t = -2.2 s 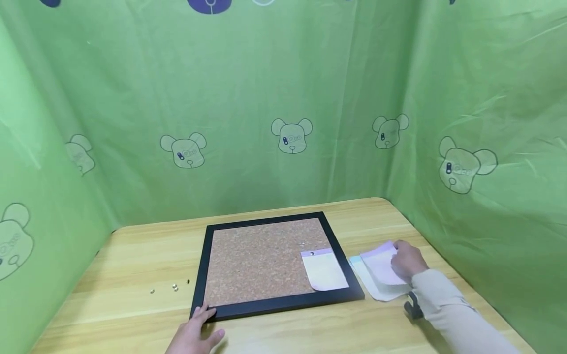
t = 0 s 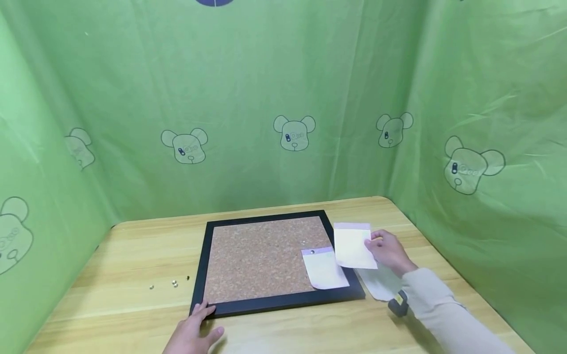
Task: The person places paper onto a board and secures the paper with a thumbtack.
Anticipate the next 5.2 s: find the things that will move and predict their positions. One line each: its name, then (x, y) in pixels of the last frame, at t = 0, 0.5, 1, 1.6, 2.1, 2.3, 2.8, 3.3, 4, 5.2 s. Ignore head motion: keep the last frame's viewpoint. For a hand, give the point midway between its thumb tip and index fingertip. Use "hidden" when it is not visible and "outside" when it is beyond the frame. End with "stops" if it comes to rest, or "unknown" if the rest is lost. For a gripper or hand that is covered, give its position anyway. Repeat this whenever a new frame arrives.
note paper with purple top strip: (354, 246) (343, 249) (333, 251) (325, 255) (319, 256) (317, 256) (313, 257) (309, 259) (303, 261) (294, 264)
right hand: (380, 239) (369, 241) (360, 244) (351, 246) (346, 247) (344, 248) (339, 250) (336, 250) (331, 252) (322, 256)

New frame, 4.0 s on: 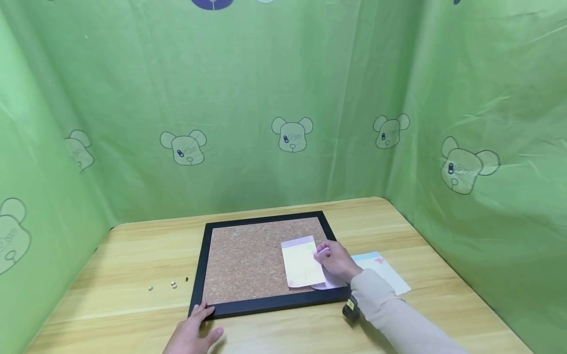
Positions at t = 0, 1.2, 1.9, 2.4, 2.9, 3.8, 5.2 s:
note paper with purple top strip: (302, 262) (293, 265) (289, 268) (288, 270) (287, 271) stops
right hand: (330, 252) (320, 256) (316, 257) (314, 259) (312, 262) (310, 265) (307, 265)

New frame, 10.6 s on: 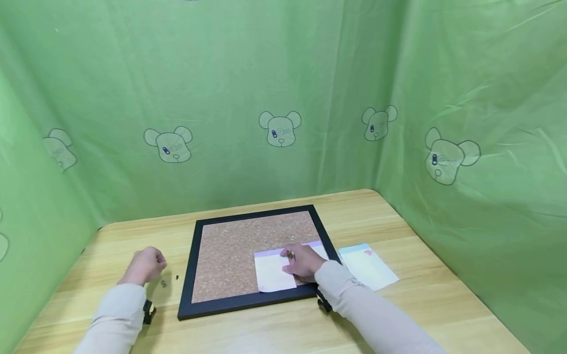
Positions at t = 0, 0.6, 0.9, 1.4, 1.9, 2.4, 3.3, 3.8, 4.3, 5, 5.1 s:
left hand: (180, 263) (200, 256) (208, 251) (227, 246) (239, 244) (253, 247) (267, 250) (277, 250) (283, 253) (287, 255) (287, 254)

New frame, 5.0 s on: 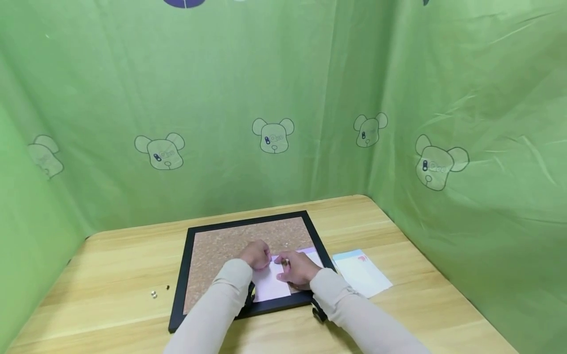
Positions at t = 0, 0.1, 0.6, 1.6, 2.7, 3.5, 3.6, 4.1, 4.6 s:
left hand: (282, 261) (282, 260) (279, 258) (278, 259) (265, 260) (237, 274) (234, 281) (222, 311) (220, 322)

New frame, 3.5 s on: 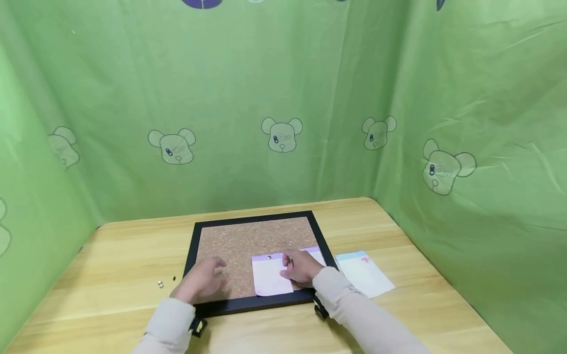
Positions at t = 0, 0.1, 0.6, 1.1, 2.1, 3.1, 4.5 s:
left hand: (242, 269) (239, 275) (227, 304) (224, 314) (223, 314) unknown
right hand: (297, 269) (298, 269) (298, 270) (301, 271) (310, 256) (359, 252) (383, 263)

